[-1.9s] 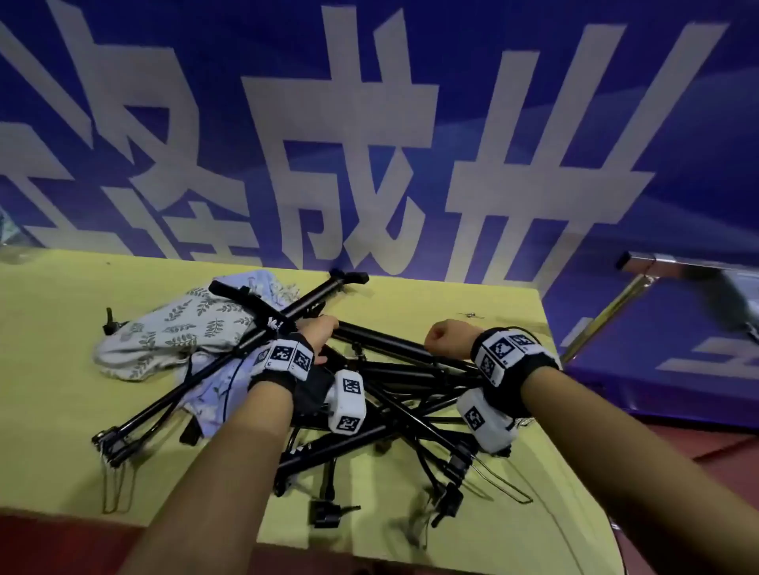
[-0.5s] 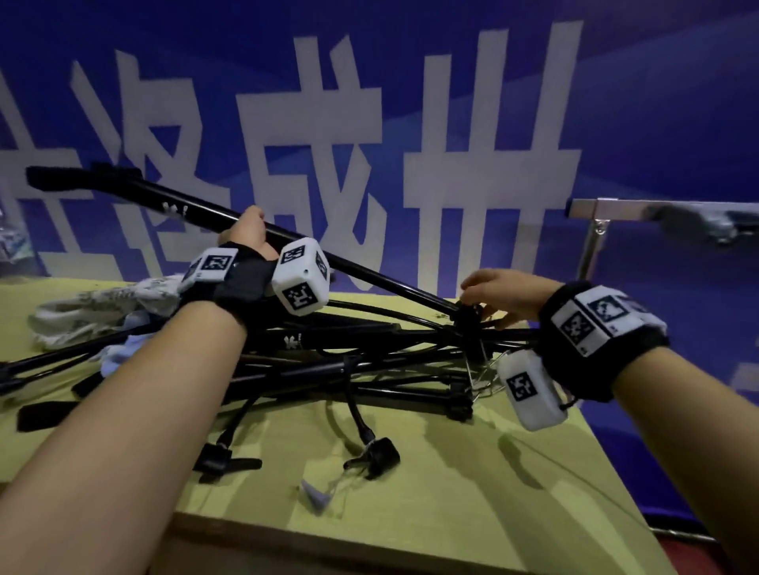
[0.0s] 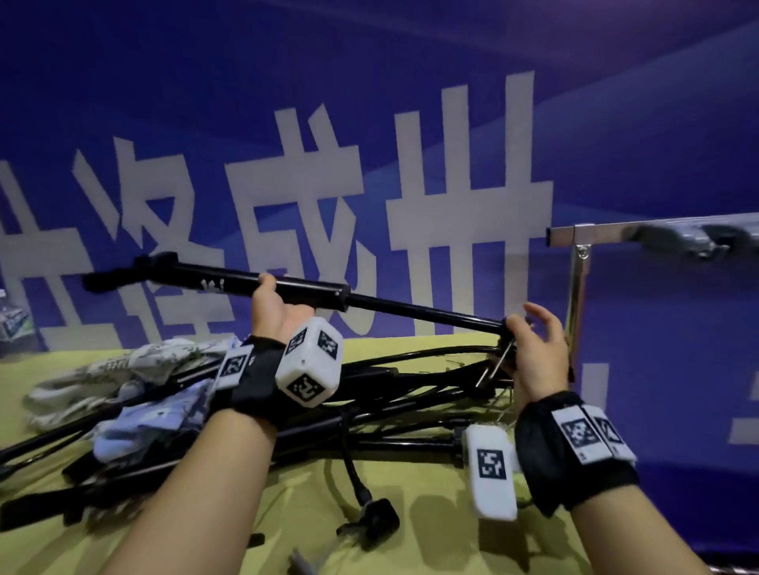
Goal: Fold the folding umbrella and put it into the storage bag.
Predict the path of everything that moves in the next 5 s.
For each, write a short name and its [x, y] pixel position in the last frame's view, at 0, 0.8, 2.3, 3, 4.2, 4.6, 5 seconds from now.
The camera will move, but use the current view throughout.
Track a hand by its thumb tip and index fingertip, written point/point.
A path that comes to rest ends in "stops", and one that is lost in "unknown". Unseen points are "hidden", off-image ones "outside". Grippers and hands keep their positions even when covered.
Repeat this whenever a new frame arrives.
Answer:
black hand air pump: [318, 294] [366, 325] [375, 329] [360, 346] [364, 346] [360, 338] [372, 333]
left hand: [276, 272]/[291, 277] [320, 335]/[327, 339] [304, 314]/[309, 317] [306, 330]/[304, 337] [300, 320]/[310, 328] [264, 314]/[289, 312] [277, 334]/[244, 288]
right hand: [506, 318]/[519, 304] [533, 321]/[539, 318] [559, 324]/[577, 322] [561, 334]/[558, 321] [538, 342]/[523, 341] [541, 338]/[534, 333] [558, 342]/[549, 336]

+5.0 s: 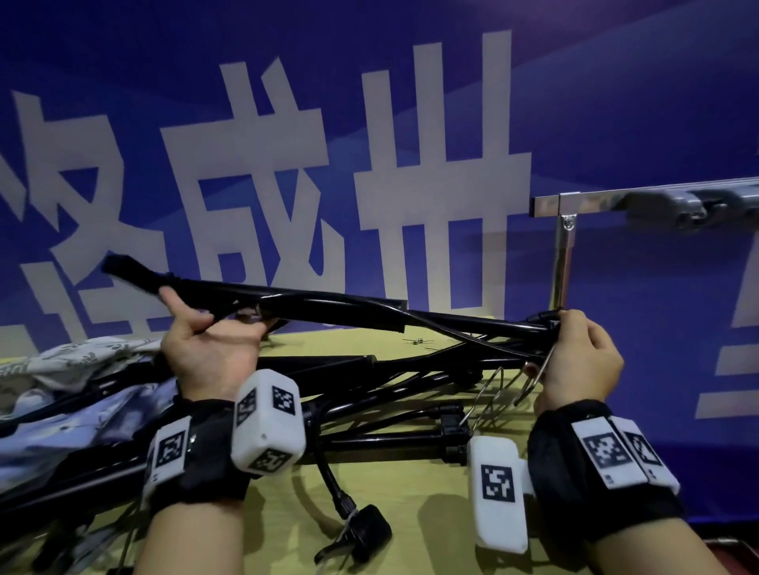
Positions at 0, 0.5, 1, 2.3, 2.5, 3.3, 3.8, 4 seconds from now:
black hand air pump: [344, 311] [332, 306] [332, 319] [364, 313] [372, 316] [406, 317] [399, 339] [388, 332]
left hand: [219, 312]/[178, 261] [224, 299]/[222, 287] [248, 312]/[246, 294] [312, 297]/[318, 287] [322, 297]/[327, 290] [312, 315]/[311, 294] [299, 304]/[307, 285] [314, 298]/[319, 285]
right hand: [558, 313]/[544, 309] [558, 311]/[539, 307] [549, 318]/[534, 311] [527, 328]/[509, 323] [524, 331]/[502, 328] [554, 310]/[538, 305] [513, 306]/[496, 308] [407, 333]/[401, 318]

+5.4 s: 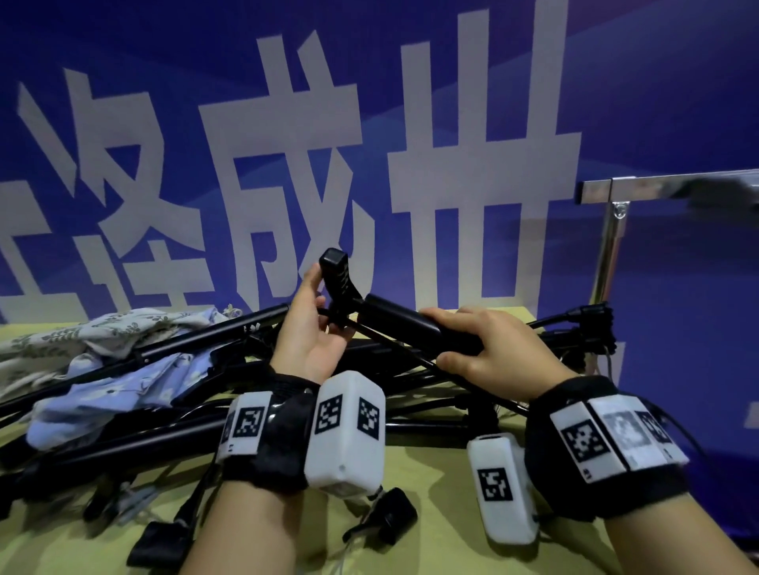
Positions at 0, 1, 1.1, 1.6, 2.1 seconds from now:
black hand air pump: [427, 334] [436, 340] [437, 341] [453, 331] [455, 334]
left hand: [328, 258]/[336, 277] [351, 294]/[376, 280] [346, 283]/[374, 273] [340, 276]/[358, 278] [341, 279]/[352, 280]
right hand: [429, 351]/[410, 299] [476, 318]/[438, 296] [479, 317]/[441, 294] [500, 306]/[466, 265] [505, 308]/[464, 287]

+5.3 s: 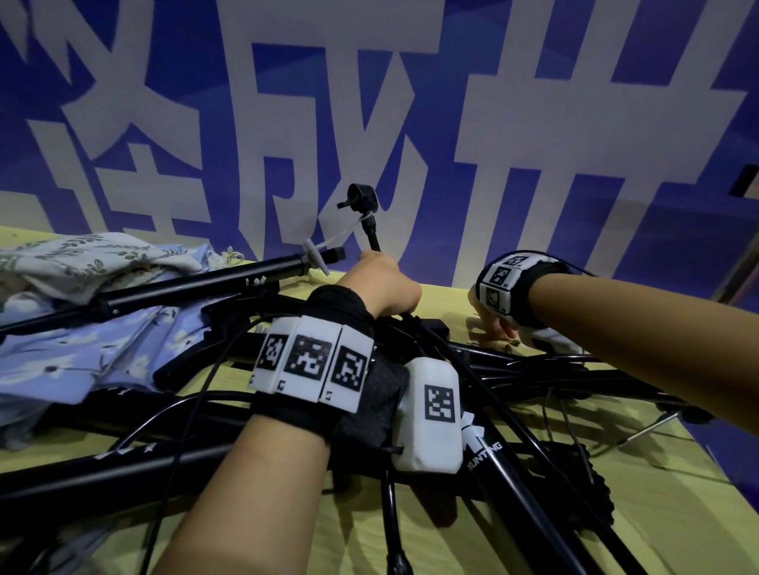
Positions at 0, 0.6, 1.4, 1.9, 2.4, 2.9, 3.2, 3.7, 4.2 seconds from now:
black hand air pump: [492, 462] [479, 467] [476, 460] [469, 454] [471, 447] [469, 441] stops
small metal inflation needle: hidden hidden [383, 151] [393, 179] [401, 202] [393, 206] [393, 206] [394, 215] [371, 217]
left hand: [400, 301]/[378, 279] [384, 256]/[378, 237] [345, 181]/[357, 193] [343, 180]/[364, 179] [386, 207]/[392, 220] [388, 208]/[392, 228] [390, 210]/[394, 228] [391, 219]/[396, 241] [361, 224]/[367, 242]

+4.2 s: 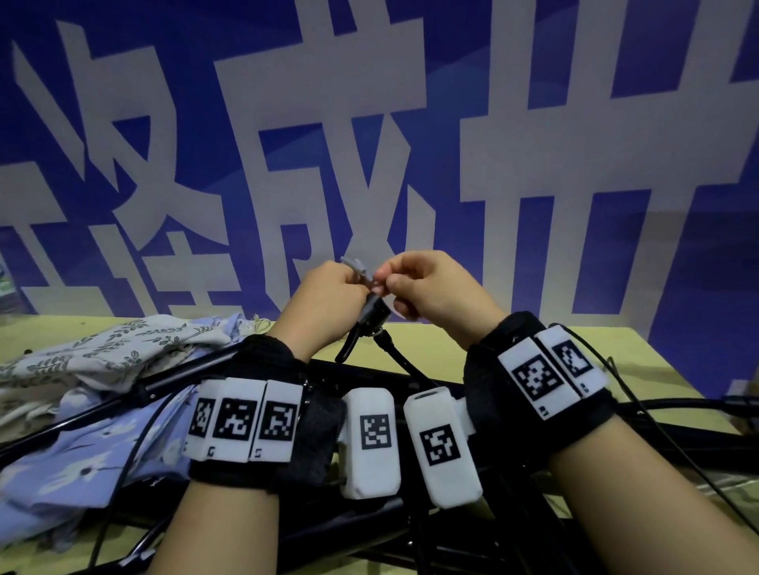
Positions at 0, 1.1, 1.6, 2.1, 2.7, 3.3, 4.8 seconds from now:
black hand air pump: [508, 516] [516, 515] outside outside outside outside [548, 491]
small metal inflation needle: [372, 281] [372, 271] [355, 263] [410, 268] [527, 278] hidden hidden
left hand: [366, 286]/[374, 303] [362, 276]/[372, 294] [357, 272]/[363, 282] [361, 266]/[369, 287] [457, 308]/[499, 268] [580, 359]/[618, 232] [316, 299]/[356, 258]
right hand: [389, 279]/[377, 282] [397, 259]/[388, 256] [504, 214]/[502, 203] [484, 406]/[495, 421] [513, 493]/[520, 510] [635, 327]/[671, 390] [514, 271]/[532, 280]

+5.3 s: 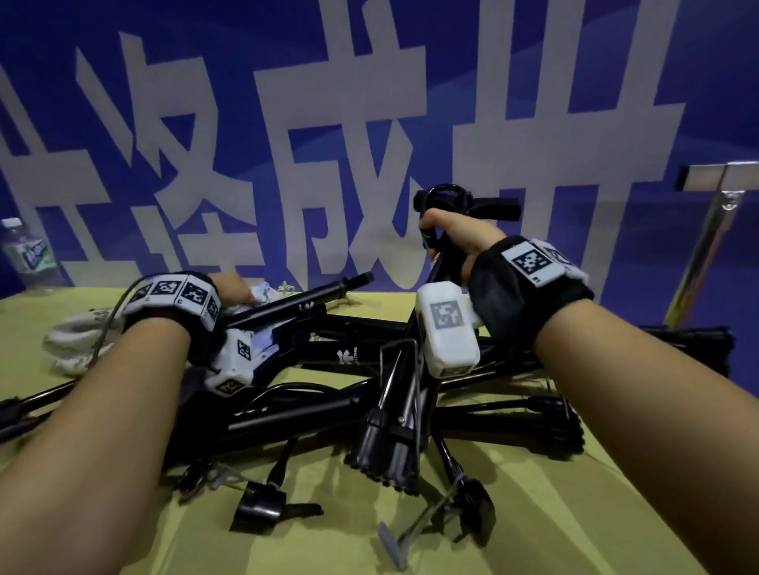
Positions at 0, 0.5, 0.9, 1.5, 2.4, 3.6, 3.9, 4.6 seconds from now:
black hand air pump: [415, 338] [404, 354] [417, 353] [548, 319] outside outside outside outside
white leaf-print drawstring bag: [83, 338] [113, 329] [234, 218] [527, 113] [624, 224] [602, 505] [557, 471] hidden
left hand: [256, 303]/[235, 300] [258, 281]/[257, 295] [242, 151]/[265, 126] [432, 50]/outside outside [555, 470]/[579, 469] [523, 401]/[502, 384] [546, 208]/[610, 164]
right hand: [417, 232]/[425, 243] [394, 251]/[401, 257] [402, 236]/[409, 241] [557, 160]/[546, 175] outside [736, 202]/outside [724, 245]/[742, 210] [657, 224]/[707, 140]

